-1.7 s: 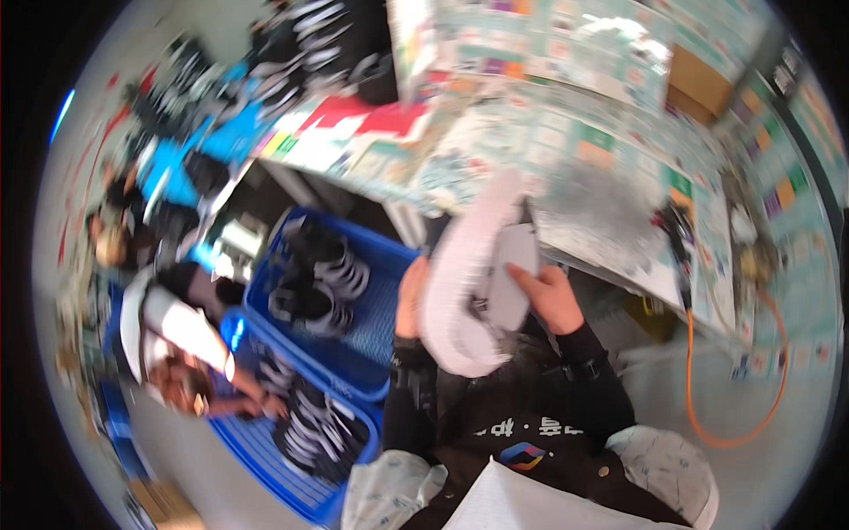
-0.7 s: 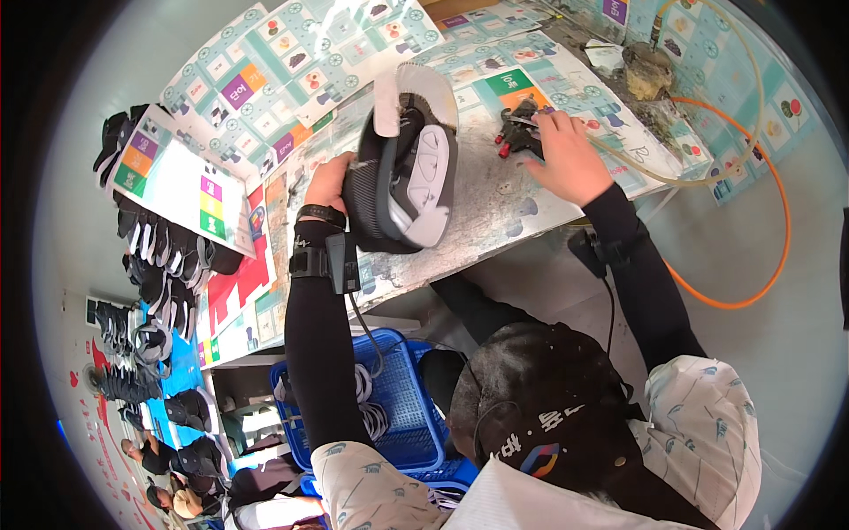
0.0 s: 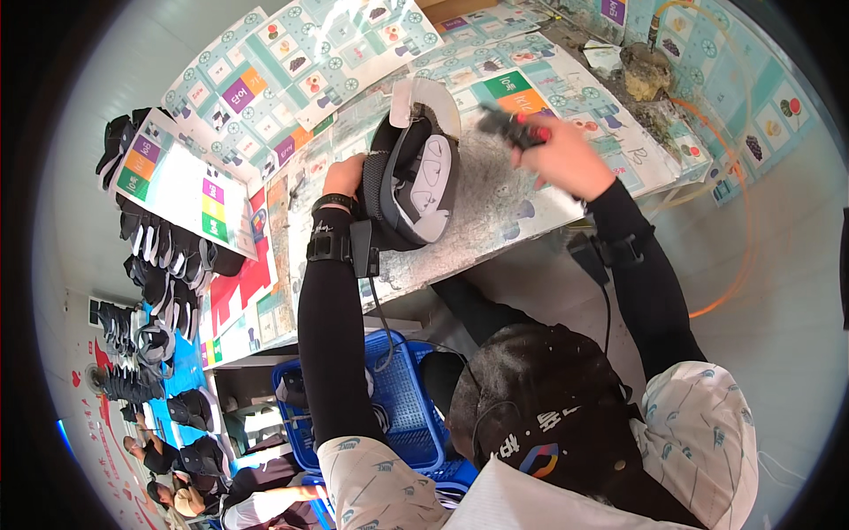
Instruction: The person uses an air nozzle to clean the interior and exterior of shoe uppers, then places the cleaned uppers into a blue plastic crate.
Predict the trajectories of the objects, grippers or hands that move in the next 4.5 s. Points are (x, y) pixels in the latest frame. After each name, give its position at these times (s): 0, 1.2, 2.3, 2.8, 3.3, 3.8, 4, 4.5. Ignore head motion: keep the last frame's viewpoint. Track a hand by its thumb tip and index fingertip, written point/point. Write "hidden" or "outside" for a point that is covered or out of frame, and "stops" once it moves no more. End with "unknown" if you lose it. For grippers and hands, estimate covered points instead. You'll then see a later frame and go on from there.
black shoe upper with grey lining: (410, 166) (411, 168) (400, 173) (300, 105) (403, 134) (402, 149) (400, 152) (395, 187)
black and red air nozzle gun: (515, 129) (519, 168) (510, 204) (522, 151) (492, 165) (486, 182) (490, 188) (508, 174)
left hand: (364, 151)/(364, 165) (360, 149)/(360, 172) (343, 149)/(347, 161) (277, 148)/(290, 142) (346, 133)/(354, 131) (347, 147)/(363, 120) (342, 149)/(363, 126) (357, 115)/(362, 122)
right hand: (525, 154)/(519, 142) (522, 197)/(524, 180) (525, 224)/(513, 202) (531, 189)/(510, 156) (507, 183)/(509, 165) (511, 202)/(501, 190) (511, 198)/(509, 185) (527, 200)/(518, 180)

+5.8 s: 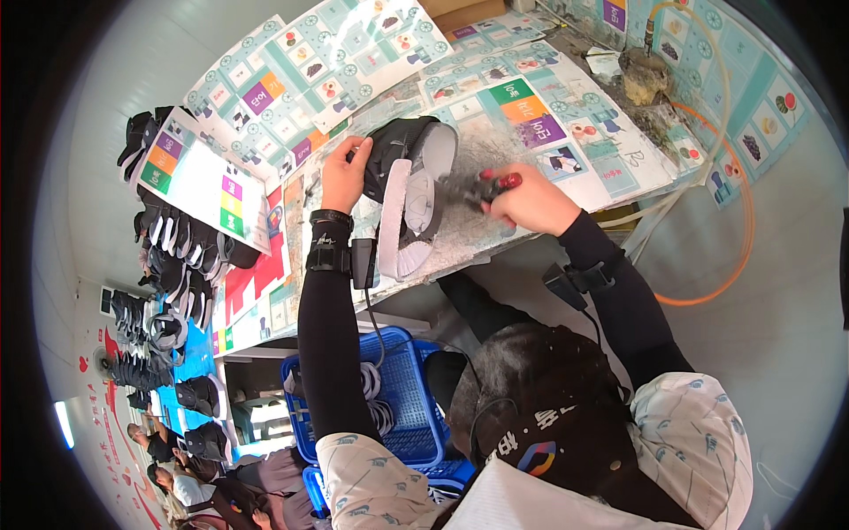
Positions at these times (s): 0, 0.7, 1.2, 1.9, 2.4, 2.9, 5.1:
black shoe upper with grey lining: (409, 188) (398, 172) (420, 181) (382, 144) (378, 137) (353, 113) (341, 205)
black and red air nozzle gun: (480, 187) (508, 201) (563, 168) (484, 168) (479, 180) (486, 171) (517, 152)
left hand: (371, 137)/(369, 142) (361, 124)/(357, 121) (365, 150)/(351, 155) (436, 106)/(425, 102) (437, 108)/(426, 104) (404, 123)/(410, 102) (341, 224)/(330, 228)
right hand: (496, 205)/(489, 194) (519, 218)/(513, 202) (568, 197)/(560, 180) (501, 184)/(497, 167) (501, 194)/(497, 182) (499, 186)/(496, 168) (529, 167)/(530, 147)

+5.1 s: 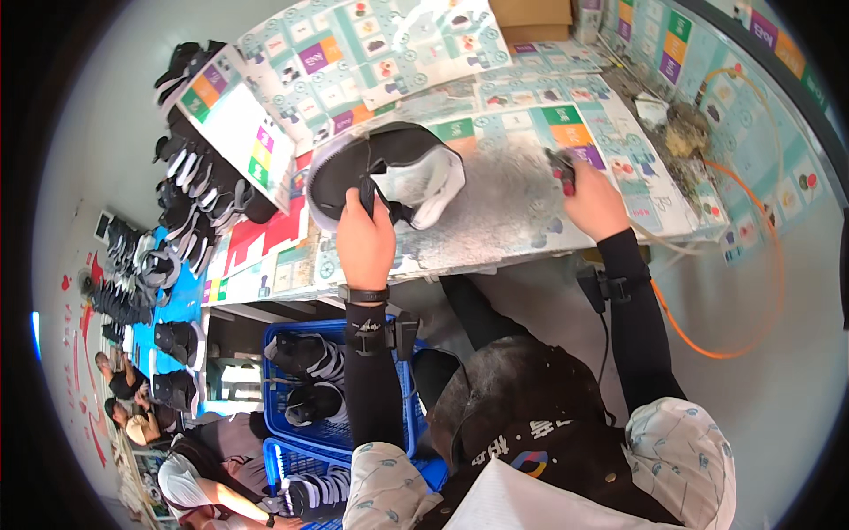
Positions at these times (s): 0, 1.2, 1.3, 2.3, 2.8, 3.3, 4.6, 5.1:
black shoe upper with grey lining: (387, 176) (374, 210) (380, 201) (437, 176) (439, 173) (428, 166) (437, 162) (432, 148)
black and red air nozzle gun: (562, 171) (563, 179) (569, 180) (571, 203) (584, 209) (574, 238) (568, 243) (544, 257)
left hand: (384, 195)/(371, 197) (303, 203)/(300, 191) (303, 185)/(303, 178) (400, 131)/(402, 152) (402, 130)/(403, 150) (399, 126)/(393, 117) (417, 121)/(418, 111) (407, 113)/(412, 102)
right hand: (571, 188)/(575, 170) (556, 188)/(570, 164) (573, 197)/(588, 168) (548, 227)/(541, 210) (558, 243)/(553, 227) (555, 259)/(560, 248) (549, 268)/(552, 253) (529, 281)/(530, 265)

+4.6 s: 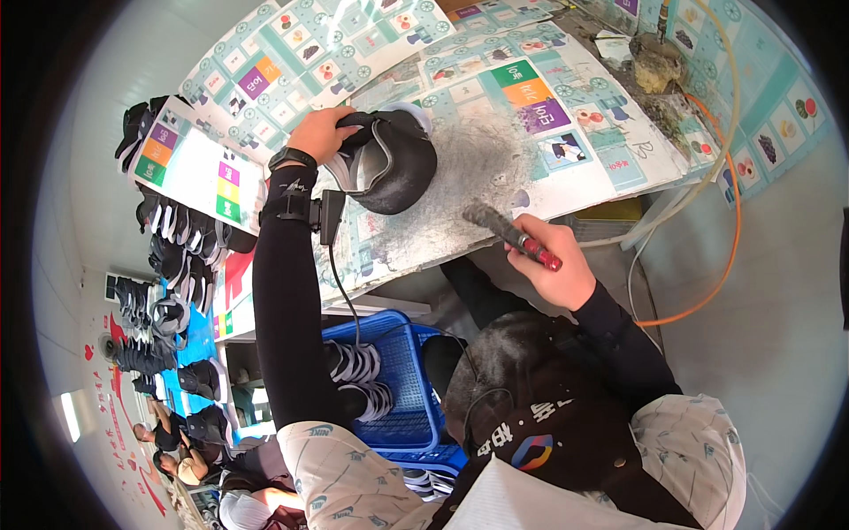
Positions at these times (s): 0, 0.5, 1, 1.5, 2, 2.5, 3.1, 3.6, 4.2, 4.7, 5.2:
black shoe upper with grey lining: (387, 159) (379, 147) (393, 158) (396, 167) (394, 170) (393, 164) (349, 280) (375, 358) hidden hidden (329, 411)
black and red air nozzle gun: (511, 235) (484, 256) (522, 221) (523, 211) (514, 241) (507, 247) (517, 120) (532, 140) stops
left hand: (356, 124)/(356, 113) (342, 120)/(346, 107) (351, 112)/(362, 100) (356, 132)/(366, 118) (356, 138)/(366, 124) (355, 129)/(363, 116) (266, 320)/(272, 320) (320, 401)/(324, 392) (290, 310)/(287, 292) (319, 323)/(316, 314) (238, 275)/(233, 270)
right hand: (514, 253)/(515, 235) (494, 272)/(492, 255) (518, 244)/(514, 229) (519, 229)/(520, 218) (521, 260)/(522, 245) (516, 265)/(511, 250) (536, 135)/(524, 96) (479, 268)/(462, 261) (472, 297)/(455, 297) (466, 307)/(453, 306) (456, 319)/(442, 316)

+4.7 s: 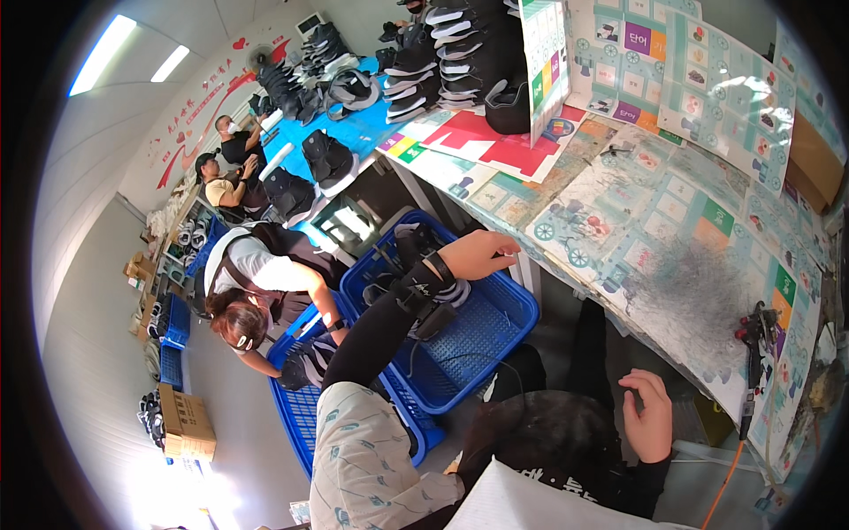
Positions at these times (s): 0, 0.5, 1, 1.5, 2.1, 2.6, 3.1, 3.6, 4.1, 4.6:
black shoe upper with grey lining: (508, 109) (508, 109) (507, 107) (452, 129) (524, 360) (539, 384) (548, 388) (546, 395) (545, 363) (640, 251)
left hand: (514, 258)/(516, 247) (488, 139)/(488, 131) (494, 110)/(492, 105) (439, 95)/(433, 86) (493, 346)/(492, 311) (503, 366)/(508, 347) (506, 367)/(513, 354) (510, 342)/(512, 356) (493, 290)/(516, 276) (577, 194)/(599, 194)
right hand: (631, 392)/(628, 382) (620, 392)/(617, 381) (613, 391)/(610, 380) (604, 381)/(602, 364) (571, 355)/(570, 314) (575, 372)/(579, 360) (587, 373)/(592, 368) (592, 354)/(591, 358) (627, 338)/(640, 301) (695, 304)/(683, 300)

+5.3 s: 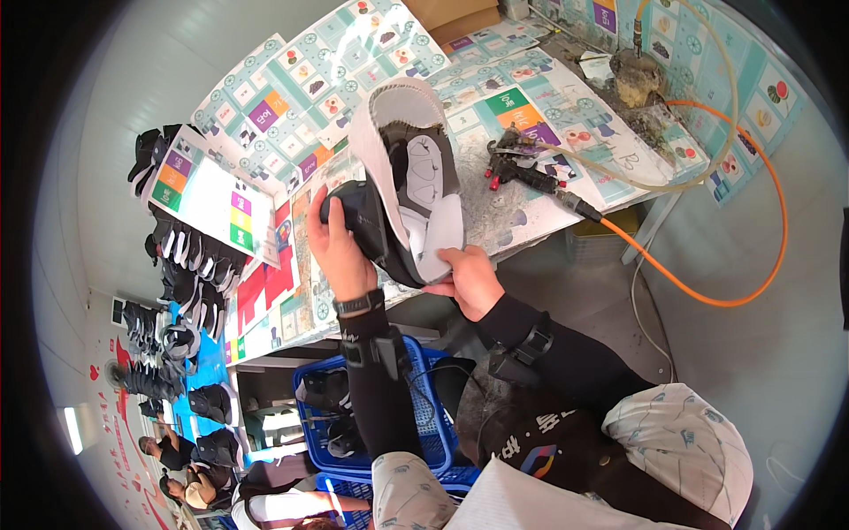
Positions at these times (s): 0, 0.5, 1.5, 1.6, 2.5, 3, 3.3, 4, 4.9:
black and red air nozzle gun: (527, 168) (489, 164) (510, 183) (498, 205) (509, 179) (497, 189) (499, 199) (494, 174) (500, 175)
black shoe upper with grey lining: (402, 185) (408, 180) (431, 176) (427, 177) (418, 138) (429, 151) (425, 152) (422, 145) (411, 155)
left hand: (334, 199)/(328, 185) (358, 161)/(352, 168) (391, 146)/(382, 160) (386, 150)/(379, 161) (363, 123)/(361, 121) (379, 132)/(375, 132) (374, 135)/(370, 134) (369, 132)/(369, 135) (372, 143)/(374, 149)
right hand: (439, 244)/(430, 247) (496, 180)/(505, 147) (512, 203)/(511, 191) (506, 218)/(506, 208) (508, 194)/(507, 176) (505, 201)/(507, 190) (508, 207)/(503, 199) (502, 187)/(504, 176) (508, 194)/(505, 176)

